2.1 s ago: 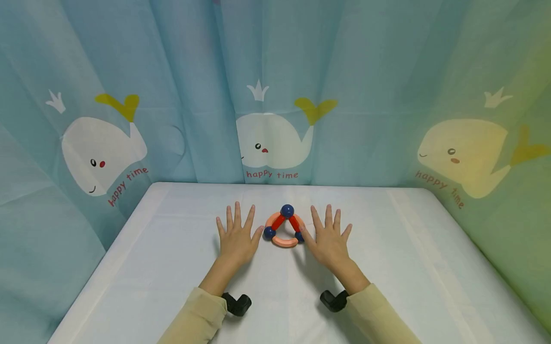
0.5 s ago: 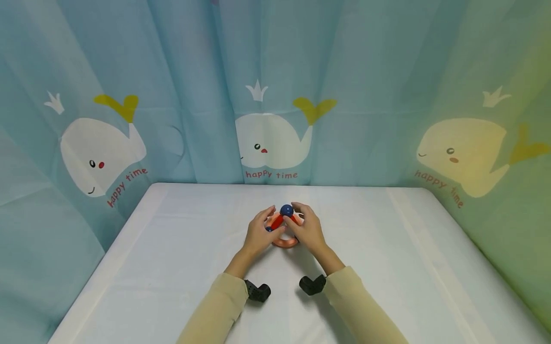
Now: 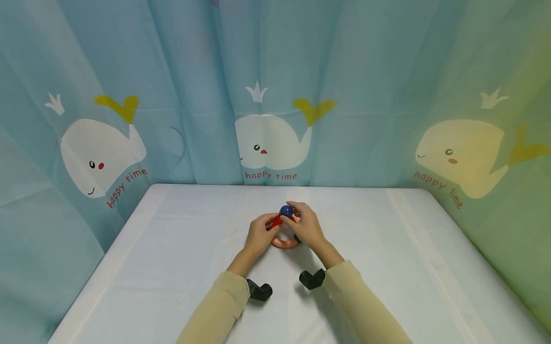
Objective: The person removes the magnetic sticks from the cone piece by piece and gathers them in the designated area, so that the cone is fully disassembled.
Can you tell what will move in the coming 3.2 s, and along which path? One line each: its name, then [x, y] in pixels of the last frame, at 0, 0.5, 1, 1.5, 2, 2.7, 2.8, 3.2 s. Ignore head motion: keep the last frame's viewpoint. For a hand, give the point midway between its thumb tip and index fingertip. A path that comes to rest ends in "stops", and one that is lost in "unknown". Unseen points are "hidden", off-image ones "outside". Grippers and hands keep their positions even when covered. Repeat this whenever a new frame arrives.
blue magnetic ball: [287, 212] [286, 212] [288, 211] [289, 216] [289, 220] [287, 225] stops
red magnetic stick: hidden hidden hidden [294, 234] [291, 239] [286, 243] stops
left hand: [292, 220] [291, 221] [290, 220] [288, 223] [286, 224] [283, 226] [284, 227] [291, 233]
right hand: [295, 210] [295, 211] [298, 210] [298, 216] [298, 221] [297, 226] [297, 225] [295, 222]

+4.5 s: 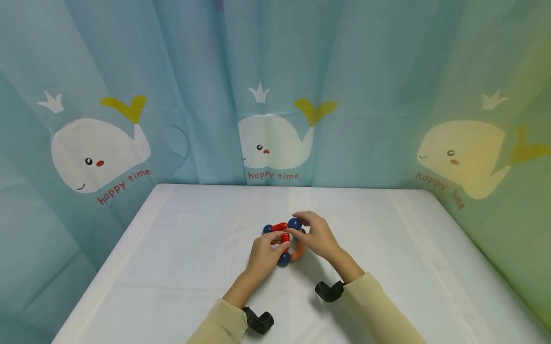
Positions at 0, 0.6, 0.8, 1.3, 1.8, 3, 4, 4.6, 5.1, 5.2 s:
blue magnetic ball: [294, 225] [293, 231] [295, 230] [298, 226] [299, 226] [311, 215] [320, 217] stops
left hand: [298, 238] [295, 235] [295, 236] [297, 235] [308, 232] [310, 232] [309, 234] [298, 235] [294, 248] [293, 249]
right hand: [300, 224] [299, 233] [301, 230] [304, 226] [305, 226] [317, 215] [328, 216] stops

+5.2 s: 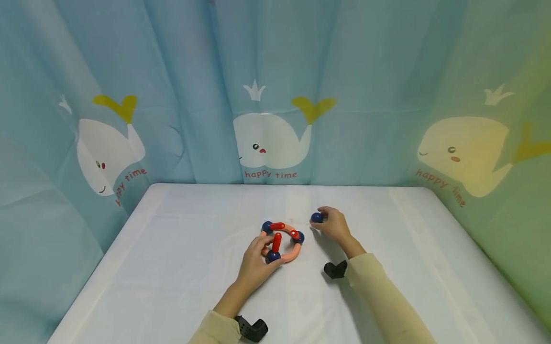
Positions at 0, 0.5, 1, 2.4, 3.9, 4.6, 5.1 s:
red magnetic stick: [276, 243] [277, 243] [274, 241] [273, 239] [322, 249] stops
right hand: [326, 217] [326, 218] [321, 227] [280, 244] [331, 260] stops

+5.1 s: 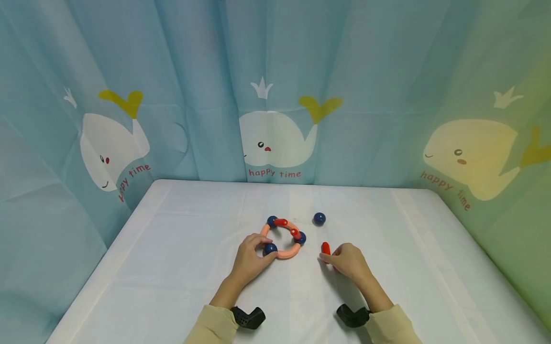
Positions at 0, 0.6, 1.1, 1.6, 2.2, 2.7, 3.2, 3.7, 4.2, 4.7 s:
red magnetic stick: [296, 234] [296, 234] [288, 237] [283, 237] [283, 236] [281, 239] [278, 243] [281, 241] [288, 228] [312, 236]
orange magnetic ring with blue balls: [282, 239] [282, 239] [276, 239] [273, 237] stops
left hand: [285, 248] [283, 247] [275, 244] [271, 239] [289, 246] [293, 249] [289, 255] [291, 252] stops
right hand: [338, 261] [335, 244] [316, 242] [307, 241] [296, 238] [292, 243] [288, 246] [290, 246] [295, 233] [320, 243]

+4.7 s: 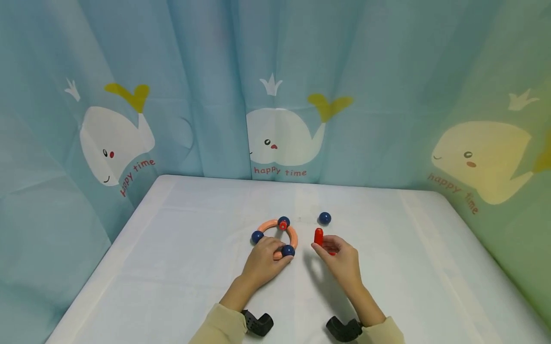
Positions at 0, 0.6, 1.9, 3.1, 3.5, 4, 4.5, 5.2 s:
red magnetic stick: [319, 237] [345, 248] [340, 255] stops
red magnetic stick: [283, 226] [283, 226] [283, 226] [283, 226] [285, 229] [285, 230] [287, 231] [305, 224]
left hand: [300, 253] [300, 253] [300, 253] [291, 227] [292, 225] [292, 226] [293, 227] [296, 228]
right hand: [326, 244] [354, 255] [354, 257] [305, 232] [295, 229] [295, 230] [296, 231] [311, 226]

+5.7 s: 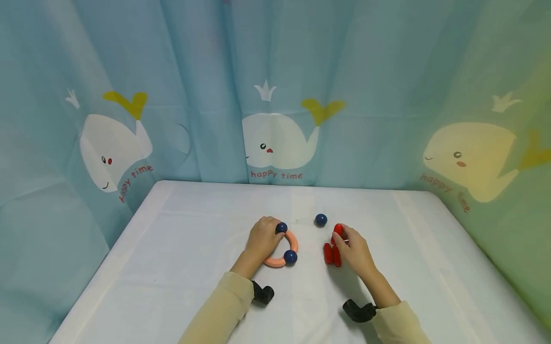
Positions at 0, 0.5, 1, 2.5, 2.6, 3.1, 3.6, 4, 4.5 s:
red magnetic stick: [337, 232] [347, 254] stops
left hand: [293, 229] [293, 229] [293, 229] [295, 255] [296, 258] [295, 263] [294, 263] [294, 265] [293, 268]
right hand: [343, 233] [358, 254] [357, 256] [324, 252] [318, 252] [302, 256] stops

